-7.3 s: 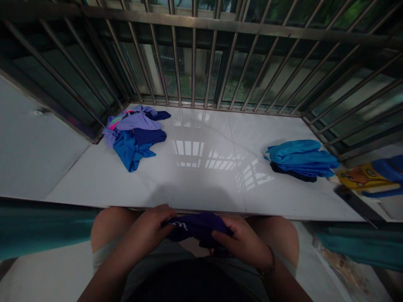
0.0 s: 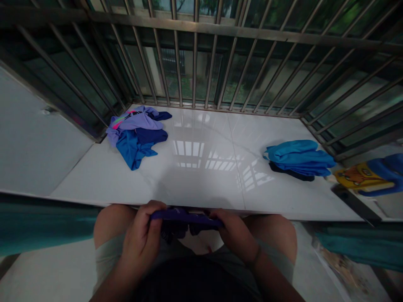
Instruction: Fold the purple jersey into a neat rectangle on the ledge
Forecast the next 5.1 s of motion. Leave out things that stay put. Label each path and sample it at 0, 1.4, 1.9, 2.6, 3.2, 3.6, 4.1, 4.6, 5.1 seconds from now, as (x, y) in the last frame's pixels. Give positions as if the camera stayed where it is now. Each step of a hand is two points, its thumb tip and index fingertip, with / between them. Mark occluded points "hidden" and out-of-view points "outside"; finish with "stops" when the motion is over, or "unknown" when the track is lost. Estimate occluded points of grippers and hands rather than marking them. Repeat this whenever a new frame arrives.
purple jersey with pink-striped sleeve: (188, 221) (197, 233) (198, 226) (205, 233) (200, 223) (200, 221) (203, 235) (202, 182) (199, 177)
left hand: (156, 214)/(164, 211) (165, 222)/(172, 220) (169, 221)/(176, 220) (195, 235)/(199, 238) (161, 210)/(165, 209) unknown

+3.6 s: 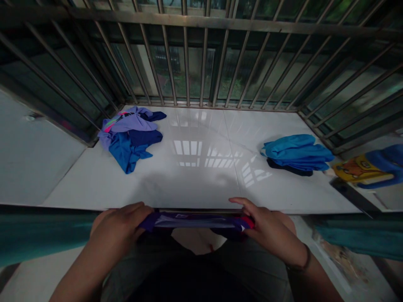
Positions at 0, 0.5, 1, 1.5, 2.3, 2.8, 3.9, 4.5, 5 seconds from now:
purple jersey with pink-striped sleeve: (196, 223) (197, 240) (198, 183) (196, 177) (200, 177) (194, 177) stops
right hand: (243, 226)/(231, 210) (280, 242)/(266, 230) (227, 168)/(230, 155) (226, 201)/(225, 189) (280, 172)/(280, 176) (232, 187)/(229, 180) (244, 191)/(241, 182) (246, 191)/(242, 184) (247, 192)/(243, 185)

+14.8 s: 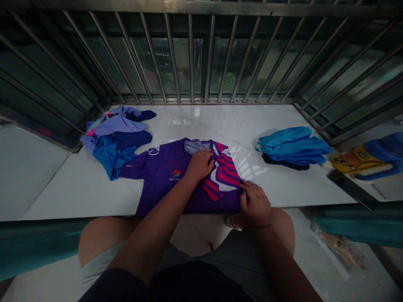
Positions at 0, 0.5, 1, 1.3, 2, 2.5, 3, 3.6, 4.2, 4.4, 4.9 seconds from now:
right hand: (244, 192)/(238, 185) (244, 192)/(238, 186) (244, 192)/(238, 185) (244, 192)/(238, 186) (244, 192)/(238, 186) (244, 192)/(238, 186) (244, 192)/(238, 186) (244, 192)/(238, 185) (238, 184)/(238, 187) (231, 174)/(232, 175) (234, 153)/(235, 154)

